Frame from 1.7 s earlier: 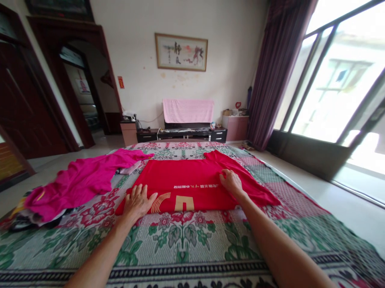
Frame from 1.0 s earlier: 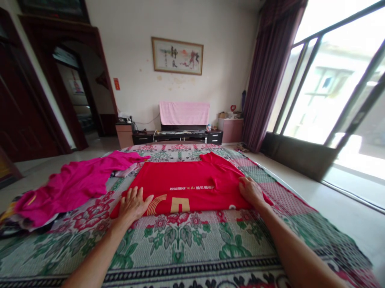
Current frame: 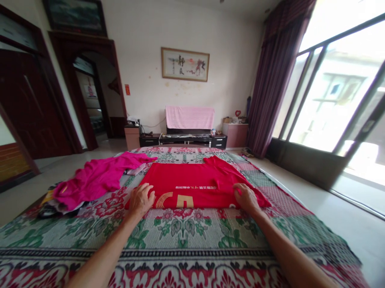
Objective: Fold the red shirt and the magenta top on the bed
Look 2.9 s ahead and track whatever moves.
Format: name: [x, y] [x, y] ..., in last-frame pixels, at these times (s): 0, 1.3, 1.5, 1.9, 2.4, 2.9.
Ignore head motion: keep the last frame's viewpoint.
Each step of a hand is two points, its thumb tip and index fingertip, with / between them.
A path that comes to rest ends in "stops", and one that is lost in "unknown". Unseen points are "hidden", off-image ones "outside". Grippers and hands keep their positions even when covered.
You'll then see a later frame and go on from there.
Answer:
red shirt with gold print: [196, 186] [193, 185] [193, 183] [194, 186] [196, 193] [198, 200]
left hand: [152, 192]/[152, 187] [131, 200]/[135, 199] [128, 198]/[132, 196] [124, 199]/[129, 197] [122, 204]/[126, 207] [127, 201]/[124, 210]
right hand: [237, 190]/[232, 188] [254, 201]/[248, 198] [255, 198]/[249, 195] [260, 196]/[257, 200] [265, 204]/[270, 212] [257, 207]/[256, 212]

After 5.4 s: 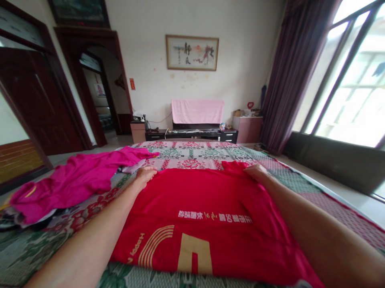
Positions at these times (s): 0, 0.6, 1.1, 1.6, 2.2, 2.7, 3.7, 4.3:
left hand: [157, 172]/[157, 169] [144, 175]/[148, 170] [140, 189]/[146, 187] [139, 190]/[145, 189] [137, 189]/[144, 188] [138, 189]/[144, 189] [134, 189]/[143, 190] [140, 187]/[135, 193]
right hand: [242, 167]/[243, 169] [273, 171]/[267, 172] [256, 183]/[246, 170] [259, 180]/[251, 179] [272, 200]/[280, 205] [274, 195]/[272, 198] [234, 195]/[230, 196] [232, 193]/[230, 195]

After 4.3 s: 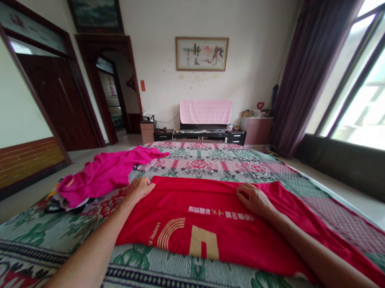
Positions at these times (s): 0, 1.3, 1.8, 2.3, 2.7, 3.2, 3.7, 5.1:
red shirt with gold print: [214, 218] [216, 219] [218, 219] [218, 219] [216, 218] [223, 223] stops
left hand: [154, 184]/[149, 189] [147, 188]/[150, 186] [145, 188]/[148, 187] [144, 189]/[148, 188] [148, 184]/[149, 183] [150, 189]/[150, 187] stops
right hand: [238, 193]/[236, 195] [244, 195]/[239, 196] [246, 196]/[242, 197] [245, 196]/[242, 199] [244, 191]/[241, 189] [241, 194]/[238, 191] [240, 194]/[246, 188] [285, 195]/[281, 189]

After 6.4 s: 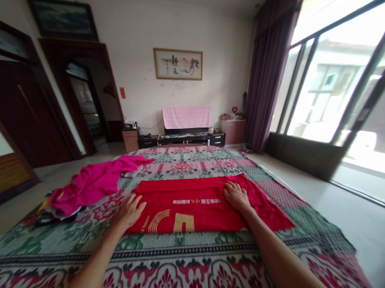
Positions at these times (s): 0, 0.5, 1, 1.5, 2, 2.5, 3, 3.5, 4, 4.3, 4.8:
left hand: [143, 203]/[141, 197] [129, 202]/[129, 204] [129, 201]/[129, 206] [131, 199]/[131, 198] [132, 205]/[133, 199] [123, 202]/[126, 202] [126, 202]/[127, 205] [130, 204]/[128, 209] [131, 205]/[126, 216] [128, 209]/[125, 216] [128, 210]/[125, 217]
right hand: [226, 189]/[224, 185] [225, 188]/[225, 185] [225, 188]/[225, 185] [225, 188]/[225, 185] [225, 188]/[224, 185] [214, 189]/[211, 184] [205, 197]/[203, 193] stops

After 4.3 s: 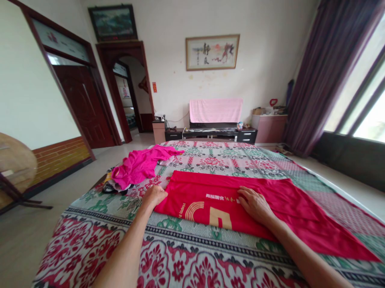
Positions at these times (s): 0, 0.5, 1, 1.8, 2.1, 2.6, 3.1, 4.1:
red shirt with gold print: [238, 204] [238, 204] [238, 204] [224, 202] [225, 201] [237, 204] [256, 207] [264, 208]
left hand: [165, 194]/[162, 199] [165, 195]/[162, 200] [167, 194]/[162, 198] [167, 195]/[164, 198] [166, 194]/[165, 197] [187, 196]/[188, 197] [213, 202]/[215, 203] [230, 205]/[229, 209]
right hand: [240, 197]/[237, 192] [240, 197]/[237, 192] [239, 193]/[234, 189] [168, 178]/[172, 175] [174, 175]/[177, 175] [198, 173]/[199, 175] [219, 178]/[218, 175] [229, 179]/[227, 175]

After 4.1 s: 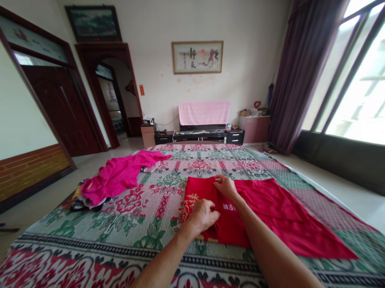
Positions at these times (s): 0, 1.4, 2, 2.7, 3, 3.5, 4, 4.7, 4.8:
left hand: [216, 213]/[215, 217] [186, 222]/[187, 202] [185, 226]/[188, 205] [185, 226]/[188, 206] [185, 226]/[188, 206] [185, 228]/[189, 205] [185, 224]/[187, 204] [187, 225]/[177, 226] [182, 223]/[172, 223]
right hand: [216, 183]/[214, 178] [223, 222]/[215, 227] [221, 221]/[220, 227] [216, 211]/[223, 220] [218, 189]/[229, 196] [210, 213]/[211, 214] [209, 228]/[206, 234] [184, 186]/[187, 184] [184, 185]/[187, 185]

